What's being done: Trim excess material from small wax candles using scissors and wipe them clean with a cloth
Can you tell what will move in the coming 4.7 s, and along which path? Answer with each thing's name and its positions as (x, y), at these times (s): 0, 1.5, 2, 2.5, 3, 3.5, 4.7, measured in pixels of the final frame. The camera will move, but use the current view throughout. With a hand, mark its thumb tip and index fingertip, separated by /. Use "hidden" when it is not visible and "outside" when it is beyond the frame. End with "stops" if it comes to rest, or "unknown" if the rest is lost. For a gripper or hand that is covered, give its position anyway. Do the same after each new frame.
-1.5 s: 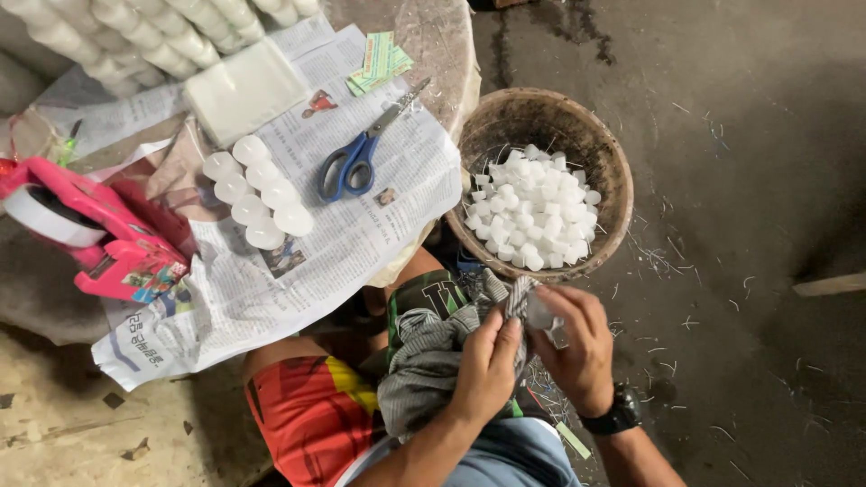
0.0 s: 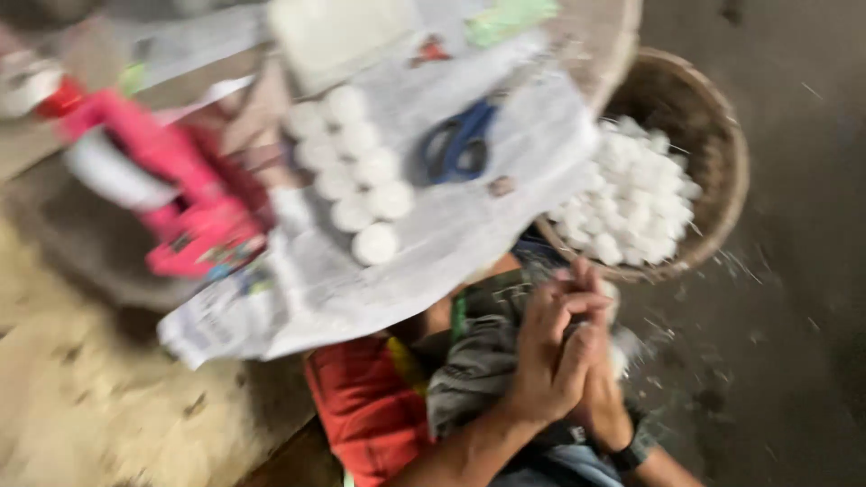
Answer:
blue-handled scissors: (476, 124) (505, 109) (681, 329) (766, 406) (781, 414) (732, 397) (728, 411)
small white wax candle: hidden hidden (855, 333) outside outside outside outside
left hand: (551, 315)/(574, 300) (478, 154)/(492, 99) (684, 398)/(676, 361) (745, 453)/(764, 387) (761, 477)/(785, 416) (709, 445)/(727, 394) (686, 458)/(700, 407)
right hand: (587, 336)/(574, 287) (664, 204)/(664, 194) outside/(845, 314) outside outside/(863, 385) outside outside

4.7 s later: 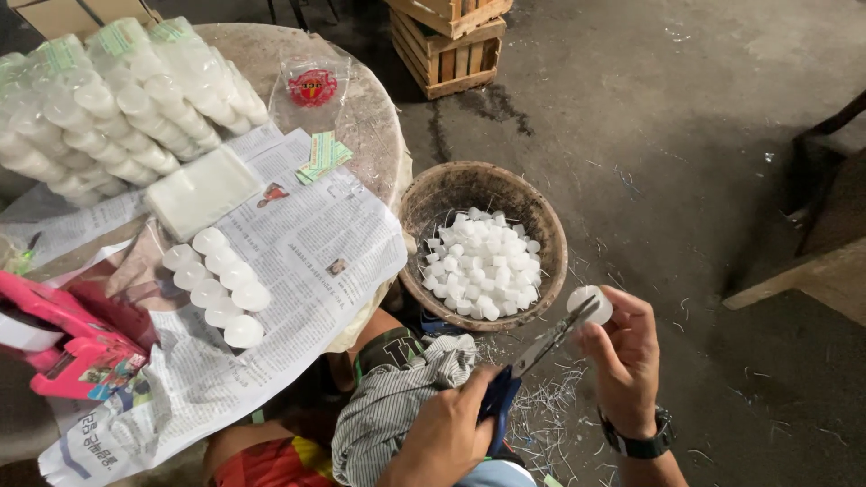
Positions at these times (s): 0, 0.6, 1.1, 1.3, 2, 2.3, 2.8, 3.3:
left hand: (499, 415)/(500, 374) (508, 406)/(504, 359) (515, 411)/(512, 385) (510, 411)/(508, 375) (514, 410)/(507, 371) (529, 426)/(518, 390) (530, 428)/(520, 389) (521, 423)/(519, 387)
right hand: (591, 328)/(604, 297) (583, 333)/(593, 306) (580, 327)/(600, 312) (574, 326)/(596, 308) (584, 331)/(606, 310) (588, 329)/(606, 319) (597, 320)/(599, 335) (593, 317)/(598, 329)

